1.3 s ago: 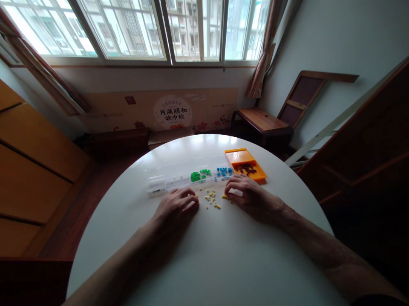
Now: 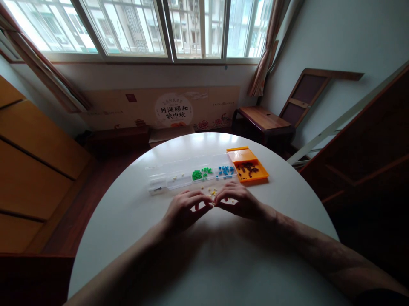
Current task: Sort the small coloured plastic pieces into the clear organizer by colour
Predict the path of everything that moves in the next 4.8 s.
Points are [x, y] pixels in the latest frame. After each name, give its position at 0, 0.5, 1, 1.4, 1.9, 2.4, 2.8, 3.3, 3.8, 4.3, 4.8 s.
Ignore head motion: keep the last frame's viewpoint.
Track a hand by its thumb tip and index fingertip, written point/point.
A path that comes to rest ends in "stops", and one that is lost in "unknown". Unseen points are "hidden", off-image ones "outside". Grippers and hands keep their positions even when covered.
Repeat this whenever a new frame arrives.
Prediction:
pale yellow plastic piece: [213, 203] [195, 188] [182, 181] hidden hidden hidden hidden hidden hidden hidden hidden
left hand: [211, 205]/[212, 205] [194, 189]/[195, 191] [180, 182]/[180, 183] [200, 202]/[203, 199] [205, 200]/[210, 194] [209, 198]/[208, 199] [206, 197]/[205, 197] [197, 186]/[197, 187] [202, 192]/[201, 192] [216, 204]/[215, 204] [208, 196]/[207, 198]
right hand: [215, 205]/[216, 206] [219, 198]/[220, 199] [224, 192]/[223, 194] [222, 197]/[221, 197] [221, 202]/[217, 202] [219, 201]/[217, 203] [218, 203]/[217, 204] [220, 198]/[219, 200] [219, 200]/[217, 200] [218, 204]/[218, 203] [219, 198]/[216, 194]

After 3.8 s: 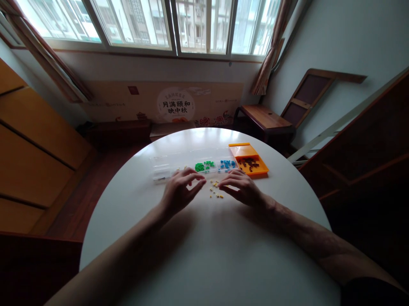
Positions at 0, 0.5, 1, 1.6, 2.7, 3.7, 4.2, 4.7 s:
small cream plastic piece: [219, 186] [217, 190] [210, 186] [201, 179] [188, 169] hidden hidden hidden
left hand: [205, 181]/[204, 181] [218, 192]/[217, 193] [210, 185]/[209, 187] [200, 179]/[200, 180] [188, 169]/[187, 167] [204, 184]/[205, 184] [218, 187]/[219, 188] [214, 185]/[214, 185]

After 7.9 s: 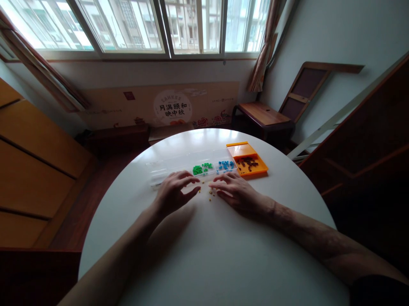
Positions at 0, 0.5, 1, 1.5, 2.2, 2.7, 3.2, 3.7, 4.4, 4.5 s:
small cream plastic piece: [210, 193] [209, 194] [187, 171] hidden hidden hidden hidden hidden hidden hidden
small cream plastic piece: hidden hidden [217, 186] [214, 193] [204, 184] [181, 174] hidden hidden hidden hidden
small cream plastic piece: hidden hidden hidden hidden hidden hidden [214, 196] [214, 194] [177, 170] [181, 172]
left hand: [198, 186]/[199, 183] [208, 191]/[209, 194] [187, 173]/[187, 173] [213, 193]/[213, 194] [203, 185]/[202, 187] [179, 172]/[178, 175] [208, 196]/[208, 197] [215, 197]/[215, 197] [177, 171]/[176, 171] [180, 172]/[180, 173]
right hand: [218, 192]/[209, 187] [217, 191]/[215, 192] [219, 188]/[218, 189] [217, 194]/[218, 193] [214, 198]/[214, 191] [217, 195]/[217, 197] [216, 197]/[215, 199] [216, 196]/[216, 196] [216, 194]/[208, 190] [216, 192]/[210, 192]

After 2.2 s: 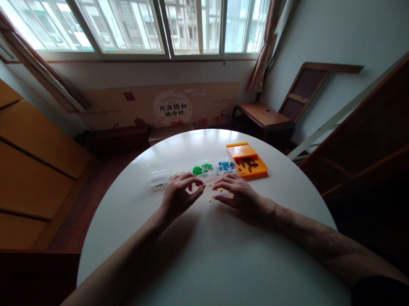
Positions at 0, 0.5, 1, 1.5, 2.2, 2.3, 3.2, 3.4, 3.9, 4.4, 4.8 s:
small cream plastic piece: [204, 185] [181, 175] hidden hidden hidden hidden hidden hidden hidden hidden hidden
small cream plastic piece: hidden hidden [215, 196] [215, 195] [177, 171] [181, 173] hidden hidden hidden hidden hidden
small cream plastic piece: hidden hidden hidden hidden hidden hidden [215, 189] [216, 194] [215, 194] [207, 191] [207, 193]
left hand: [203, 186]/[202, 188] [180, 173]/[178, 176] [208, 197]/[208, 198] [215, 198]/[215, 198] [177, 171]/[176, 171] [180, 173]/[180, 174] [212, 196]/[213, 195] [214, 197]/[215, 195] [215, 196]/[214, 196] [204, 192]/[207, 194] [206, 193]/[206, 195]
right hand: [214, 199]/[214, 192] [217, 196]/[217, 198] [217, 198]/[216, 200] [216, 197]/[216, 197] [216, 195]/[208, 191] [217, 192]/[210, 193] [218, 194]/[215, 188] [218, 195]/[216, 191] [217, 197]/[214, 190] [231, 187]/[227, 187] [227, 186]/[226, 189]

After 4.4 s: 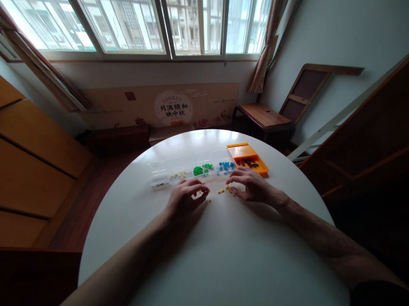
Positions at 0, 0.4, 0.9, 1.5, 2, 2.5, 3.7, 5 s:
small cream plastic piece: [208, 191] [208, 192] [183, 174] hidden hidden hidden hidden hidden
pale yellow plastic piece: hidden [226, 187] [225, 183] [216, 195] [216, 197] [187, 175] hidden hidden
left hand: [205, 192]/[208, 194] [206, 193]/[207, 195] [181, 173]/[180, 175] [215, 197]/[214, 198] [215, 198]/[215, 200] [187, 177]/[186, 175] [199, 187]/[201, 189] [198, 194]/[200, 186]
right hand: [231, 187]/[228, 187] [228, 186]/[227, 189] [227, 184]/[227, 187] [218, 197]/[219, 197] [218, 198]/[218, 199] [222, 190]/[221, 189] [225, 183]/[223, 184] [229, 190]/[226, 186]

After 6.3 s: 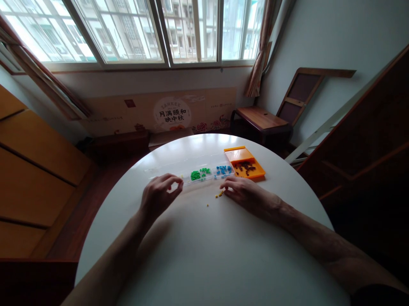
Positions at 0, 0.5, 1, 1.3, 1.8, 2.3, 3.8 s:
yellow plastic brick: [182, 183] [159, 178] hidden hidden hidden hidden hidden
small yellow plastic piece: [223, 191] [222, 191] [217, 188] [213, 196] [213, 198] [212, 200] [157, 181]
left hand: [180, 183]/[181, 185] [158, 177]/[157, 179] [201, 192]/[201, 193] [212, 199]/[214, 197] [214, 203]/[215, 201] [212, 202]/[214, 202] [156, 180]/[155, 182]
right hand: [226, 190]/[222, 193] [225, 191]/[228, 197] [220, 189]/[219, 191] [217, 197]/[215, 198] [215, 200]/[215, 200] [214, 202]/[218, 200] [222, 191]/[221, 193]

